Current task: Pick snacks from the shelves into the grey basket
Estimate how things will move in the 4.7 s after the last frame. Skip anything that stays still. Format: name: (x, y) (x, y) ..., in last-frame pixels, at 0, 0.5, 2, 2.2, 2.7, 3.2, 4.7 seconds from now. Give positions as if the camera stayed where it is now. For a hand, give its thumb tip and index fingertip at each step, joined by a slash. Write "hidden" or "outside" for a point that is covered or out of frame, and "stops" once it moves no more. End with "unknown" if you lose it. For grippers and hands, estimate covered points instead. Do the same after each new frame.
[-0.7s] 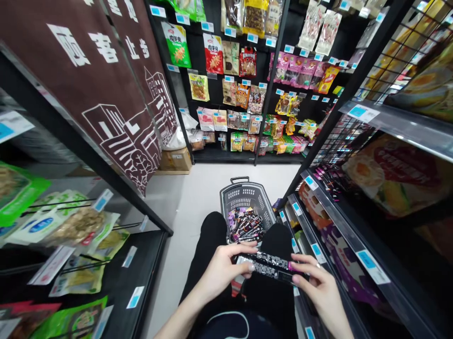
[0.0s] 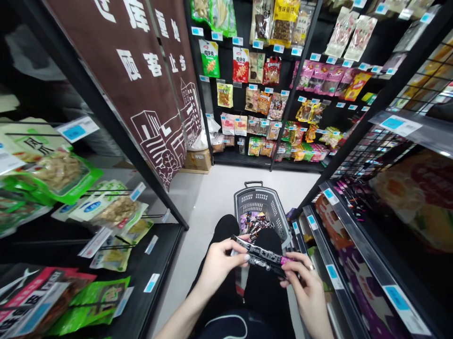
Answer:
black and purple snack stick packet: (261, 257) (266, 245) (278, 258) (277, 263) (263, 257) (265, 233) hidden
left hand: (250, 257)/(246, 256) (253, 240)/(236, 233) (261, 247)/(263, 248) (261, 250)/(260, 250) (249, 253)/(247, 253) (233, 228)/(229, 219) (234, 230)/(227, 219)
right hand: (289, 271)/(282, 270) (288, 253)/(292, 256) (302, 257)/(296, 257) (302, 258)/(298, 255) (282, 253)/(279, 255) (270, 228)/(270, 231) (362, 215)/(360, 216)

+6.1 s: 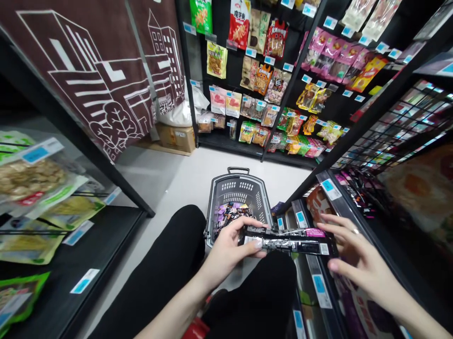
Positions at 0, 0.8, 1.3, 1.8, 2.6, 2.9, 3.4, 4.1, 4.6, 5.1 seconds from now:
black and purple snack stick packet: (289, 241) (292, 250) (297, 263) (300, 285) (299, 294) (297, 293) (298, 308) (309, 331) (312, 313) (306, 306)
left hand: (265, 244)/(262, 229) (268, 251)/(272, 247) (272, 262)/(283, 271) (292, 269)/(282, 244) (284, 263)/(284, 284) (286, 262)/(283, 281) (282, 286)/(295, 282) (292, 324)/(296, 328) (295, 312)/(307, 303) (293, 311)/(290, 299)
right hand: (326, 258)/(319, 230) (325, 258)/(323, 262) (317, 269)/(344, 279) (320, 312)/(314, 301) (304, 322)/(302, 318) (302, 323)/(295, 312) outside/(300, 328) (313, 336)/(314, 328) outside/(327, 335) (323, 336)/(324, 320)

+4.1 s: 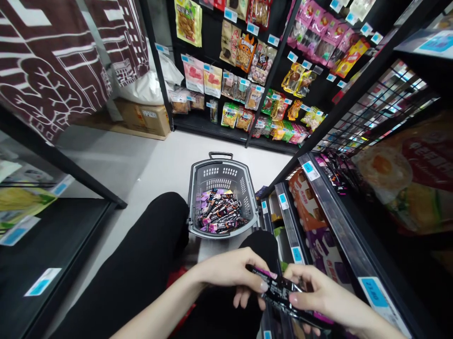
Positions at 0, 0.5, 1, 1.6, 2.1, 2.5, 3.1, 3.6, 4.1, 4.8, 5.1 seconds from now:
black and purple snack stick packet: (285, 296) (288, 280) (283, 276) (277, 249) (281, 249) (283, 246) (273, 239) (273, 240) (276, 240) (258, 304) (258, 306)
left hand: (270, 293)/(273, 295) (273, 282)/(284, 273) (271, 282)/(269, 272) (265, 245)/(270, 234) (263, 253)/(271, 237) (265, 262)/(270, 241) (257, 228)/(256, 226) (258, 227)/(256, 227) (259, 228)/(255, 238) (292, 290)/(287, 300) (294, 301)/(285, 301)
right hand: (288, 300)/(290, 292) (301, 309)/(301, 296) (297, 298)/(298, 285) (309, 253)/(297, 249) (309, 257)/(300, 240) (321, 237)/(314, 230) (322, 252)/(310, 237) (312, 250)/(310, 254) (316, 246)/(311, 245) (295, 281)/(300, 287) (299, 285)/(304, 288)

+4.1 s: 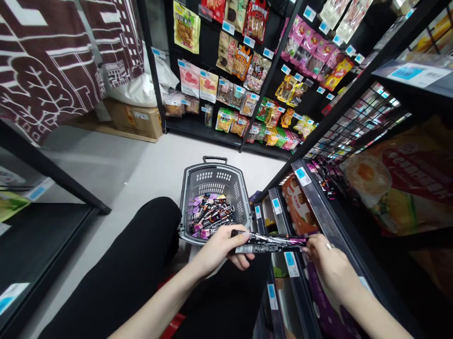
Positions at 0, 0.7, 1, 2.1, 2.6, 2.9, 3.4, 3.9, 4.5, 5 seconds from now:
black and purple snack stick packet: (270, 244) (253, 308) (253, 310) (273, 275) (287, 242) (283, 249) (238, 226) (214, 233) hidden hidden
black and purple snack stick packet: hidden hidden hidden hidden hidden hidden hidden hidden (337, 184) (283, 230)
left hand: (255, 232)/(250, 242) (286, 292)/(281, 303) (288, 301)/(279, 304) (275, 296)/(276, 291) (261, 264)/(261, 258) (263, 263)/(264, 258) (228, 231)/(227, 228) (214, 243)/(211, 236) (229, 237)/(232, 231) (247, 233)/(243, 195)
right hand: (308, 249)/(303, 248) (289, 283)/(294, 289) (293, 287)/(297, 290) (301, 249)/(304, 251) (319, 229)/(318, 228) (311, 235)/(313, 236) (325, 226)/(321, 218) (347, 218)/(344, 208) (350, 193)/(344, 186) (321, 225)/(316, 228)

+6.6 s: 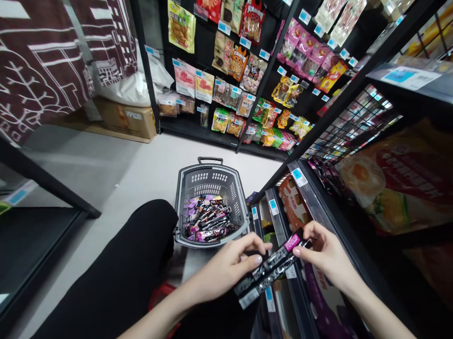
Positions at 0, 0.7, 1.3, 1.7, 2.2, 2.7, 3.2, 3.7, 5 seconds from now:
black and purple snack stick packet: (272, 268) (265, 277) (280, 256) (276, 252) (275, 236) (272, 234) (266, 237) (211, 226) hidden
left hand: (263, 263)/(268, 262) (278, 269)/(273, 281) (264, 284)/(270, 274) (264, 277)/(271, 264) (249, 245)/(256, 223) (244, 227)/(233, 245) (237, 225)/(227, 241) (210, 221)/(204, 222) (243, 223)/(246, 200)
right hand: (292, 248)/(307, 243) (293, 247)/(297, 246) (308, 233)/(314, 234) (306, 230)/(307, 228) (307, 244)/(301, 225) (305, 232)/(310, 244) (296, 234)/(302, 247) (332, 208)/(327, 207) (321, 222)/(321, 222)

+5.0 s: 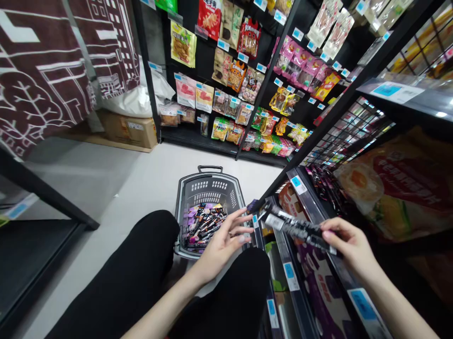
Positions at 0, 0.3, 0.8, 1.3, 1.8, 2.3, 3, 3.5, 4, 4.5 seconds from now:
black and purple snack stick packet: (300, 230) (278, 258) (272, 252) (270, 260) (276, 271) (274, 271) (275, 270) (276, 265) (277, 266) (279, 270)
left hand: (244, 234)/(246, 210) (258, 256)/(262, 242) (257, 249)/(258, 245) (259, 267)/(260, 259) (263, 270)/(261, 267) (259, 268)/(255, 267) (264, 275)/(252, 274) (254, 266)/(263, 252) (252, 280)/(265, 261) (267, 280)/(270, 264)
right hand: (321, 231)/(321, 231) (298, 262)/(295, 254) (294, 257)/(295, 258) (292, 262)/(285, 262) (287, 274)/(285, 276) (287, 279)/(283, 279) (282, 279)/(293, 285) (291, 268)/(297, 258) (293, 268)/(292, 264) (293, 275)/(293, 269)

